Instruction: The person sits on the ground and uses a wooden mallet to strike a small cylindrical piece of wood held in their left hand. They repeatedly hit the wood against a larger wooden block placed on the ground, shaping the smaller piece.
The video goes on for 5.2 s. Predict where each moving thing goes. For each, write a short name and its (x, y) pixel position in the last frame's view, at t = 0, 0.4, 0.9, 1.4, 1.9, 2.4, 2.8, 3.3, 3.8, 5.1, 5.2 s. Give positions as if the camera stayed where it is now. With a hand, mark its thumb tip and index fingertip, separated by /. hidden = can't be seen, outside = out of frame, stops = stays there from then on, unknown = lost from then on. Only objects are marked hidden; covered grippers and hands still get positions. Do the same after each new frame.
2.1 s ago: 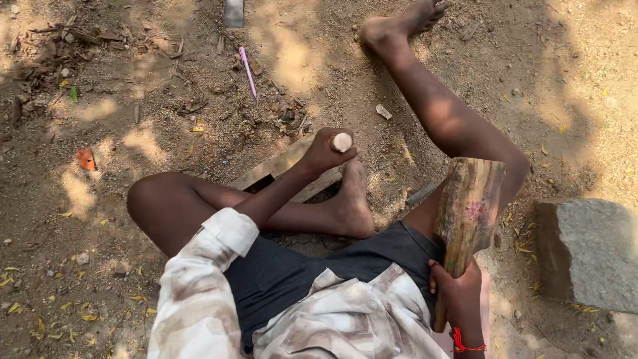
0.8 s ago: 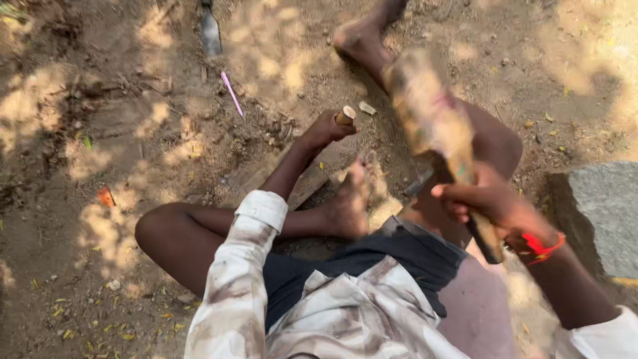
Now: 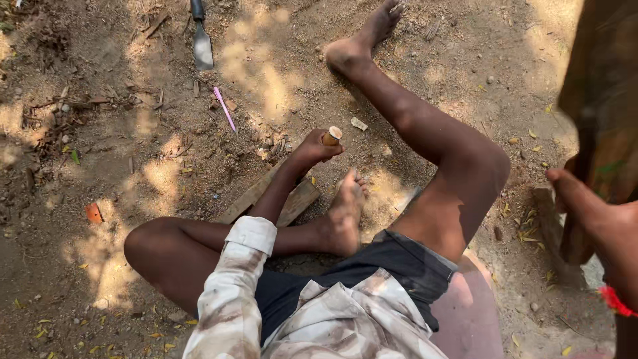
wooden mallet: (603, 120) (364, 183) (408, 133) (608, 99) (410, 117) (366, 179) (425, 206) (391, 224) (376, 219) (366, 202) (374, 210)
chisel with wooden handle and blue collar: (329, 139) (319, 155) (328, 149) (327, 150) (322, 145) (316, 147) (343, 141) (278, 215) (283, 188) (133, 281) (116, 254)
left hand: (343, 150)/(337, 147) (339, 157)/(334, 151) (338, 163)/(333, 159) (336, 162)/(329, 160) (331, 161)/(325, 157) (328, 167)/(323, 161) (365, 140)/(350, 143) (279, 210)/(272, 226) (273, 160)/(276, 186) (86, 282)/(119, 290) (40, 301)/(84, 306)
right hand: (534, 178)/(549, 179) (369, 220)/(369, 212) (381, 163)/(388, 162) (513, 181)/(536, 155) (440, 209)/(443, 191) (364, 226)/(372, 222) (401, 262)/(412, 261) (383, 273)/(392, 272) (374, 267)/(379, 265) (369, 247)/(373, 250) (369, 244)/(375, 246)

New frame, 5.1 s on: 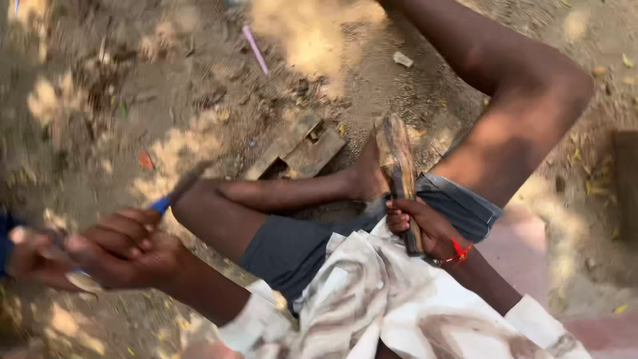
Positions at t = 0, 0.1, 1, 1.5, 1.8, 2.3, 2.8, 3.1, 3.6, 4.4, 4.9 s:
wooden mallet: (399, 170) (406, 179) (409, 198) (423, 161) (390, 101) (465, 23) (366, 106) outside outside outside (355, 102)
chisel with wooden handle and blue collar: (150, 214) (135, 188) (292, 134) (325, 115) (341, 124) (331, 111) (327, 95) (334, 108) (326, 104) (332, 107) (327, 100)
left hand: (106, 209)/(138, 221) (67, 219)/(106, 230) (304, 120)/(296, 113) (344, 120)/(349, 117) (358, 126)/(362, 122) (348, 118)/(355, 114) (346, 105)/(348, 93) (353, 112)/(356, 104) (343, 110)/(345, 107) (351, 112)/(354, 109) (347, 108)/(348, 102)
right hand: (394, 218)/(399, 222) (395, 215)/(401, 219) (415, 226)/(417, 228) (409, 236)/(418, 230) (380, 201)/(383, 185) (413, 158)/(423, 154) (376, 188)/(386, 185) (399, 117)/(424, 108) (430, 135)/(446, 136) (383, 119)/(394, 126) (360, 169)/(367, 150)

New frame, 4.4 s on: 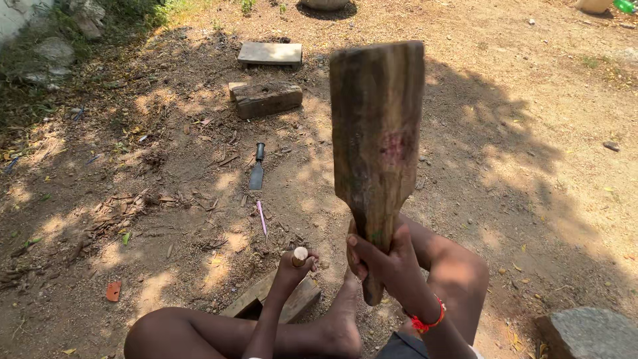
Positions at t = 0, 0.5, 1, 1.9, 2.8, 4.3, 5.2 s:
wooden mallet: (377, 155) (324, 242) (324, 225) (336, 245) (384, 264) (382, 276) (378, 295)
chisel with wooden handle and blue collar: (299, 257) (296, 250) (299, 247) (300, 246) (304, 240) (307, 249) (258, 271)
left hand: (315, 262)/(317, 260) (311, 258)/(313, 253) (310, 254)/(312, 251) (310, 252)/(299, 257) (318, 242)/(315, 230) (328, 213)/(324, 229) (242, 246)/(252, 269)
right hand: (346, 244)/(353, 251) (327, 294)/(333, 281) (314, 278)/(326, 260) (338, 301)/(343, 286) (370, 323)/(371, 310) (372, 318)/(376, 321) (374, 332)/(380, 334)

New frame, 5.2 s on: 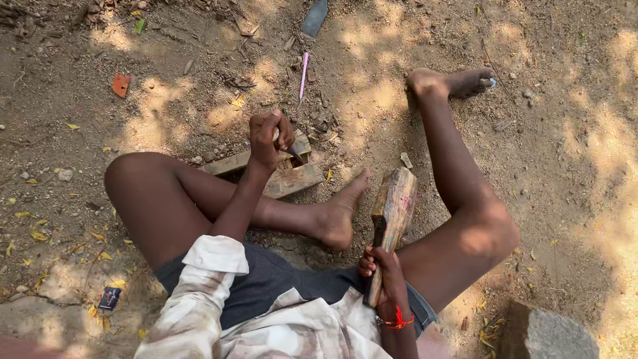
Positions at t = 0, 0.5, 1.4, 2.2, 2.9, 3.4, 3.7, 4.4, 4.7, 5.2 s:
wooden mallet: (392, 219) (384, 216) (383, 224) (375, 220) (411, 211) (417, 156) (396, 180) (390, 158) (411, 151) (379, 161)
chisel with wooden handle and blue collar: (285, 146) (307, 139) (296, 125) (317, 119) (360, 121) (366, 128) (348, 138) (363, 132) (353, 126) (349, 128)
left hand: (278, 110)/(280, 141) (307, 119)/(307, 144) (261, 86)/(275, 112) (331, 98)/(328, 125) (381, 133)/(366, 131) (379, 141)/(371, 138) (368, 148)/(358, 146) (376, 147)/(373, 142) (365, 146)/(358, 142) (358, 147)/(354, 145)
right hand: (372, 248)/(376, 251) (368, 245)/(370, 248) (367, 246)/(367, 251) (363, 242)/(362, 248) (373, 260)/(377, 254) (372, 206)/(381, 209) (378, 221)/(382, 221) (371, 202)/(380, 203) (380, 199)/(386, 201) (370, 203)/(378, 203)

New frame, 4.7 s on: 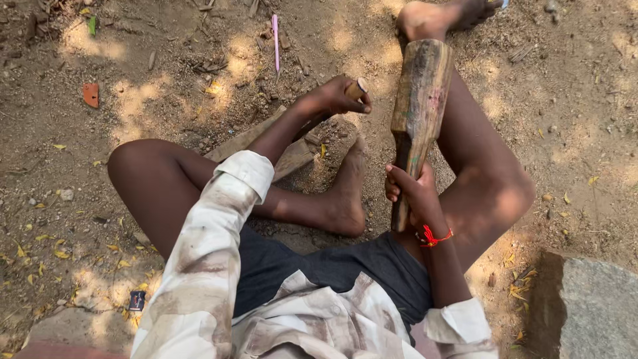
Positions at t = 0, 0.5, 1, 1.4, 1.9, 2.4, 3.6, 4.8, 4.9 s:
wooden mallet: (419, 115) (385, 131) (388, 125) (390, 130) (382, 128) (387, 184) (342, 206) stops
chisel with wooden handle and blue collar: (353, 93) (351, 95) (345, 101) (344, 101) (343, 101) (253, 164) (352, 97) (274, 114) (238, 124)
left hand: (369, 114)/(362, 110) (364, 114)/(359, 112) (360, 107)/(355, 114) (360, 116)/(358, 114) (352, 120)/(347, 119) (277, 157)/(282, 156) (367, 102)/(355, 96) (296, 96)/(288, 104) (220, 90)/(223, 101)
right hand: (391, 174)/(398, 174) (381, 179)/(390, 177) (391, 179)/(395, 167) (389, 179)/(392, 167) (386, 177)/(390, 171) (373, 236)/(375, 230) (333, 252)/(335, 248) (337, 247)/(340, 241) (337, 248)/(339, 241)

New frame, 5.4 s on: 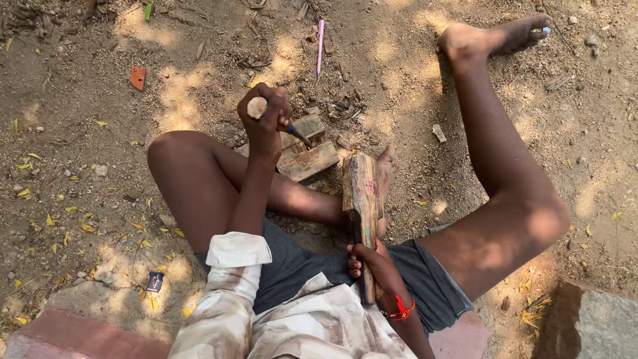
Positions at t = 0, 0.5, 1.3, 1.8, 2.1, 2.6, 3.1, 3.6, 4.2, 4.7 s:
wooden mallet: (363, 207) (368, 205) (362, 157) (443, 98) (496, 124) (360, 163) outside (472, 218) (437, 245) (424, 227)
chisel with wooden handle and blue collar: (279, 122) (319, 110) (333, 116) (342, 120) (338, 117) (345, 115) (351, 113) (371, 109) (345, 127) (317, 131)
left hand: (279, 91)/(272, 109) (344, 109)/(332, 114) (358, 128)/(354, 116) (358, 129)/(352, 125) (357, 126)/(348, 123) (361, 123)/(357, 117) (362, 122)/(359, 114) (395, 117)/(389, 114) (372, 117)/(369, 119) (342, 127)/(331, 144)
right hand: (353, 248)/(353, 242) (358, 243)/(361, 236) (349, 210)/(358, 204) (363, 187)/(373, 176) (446, 219)/(454, 210) (351, 214)/(362, 187) (540, 143)/(547, 126) (421, 264)/(425, 262) (403, 276)/(403, 267) (406, 273)/(405, 263)

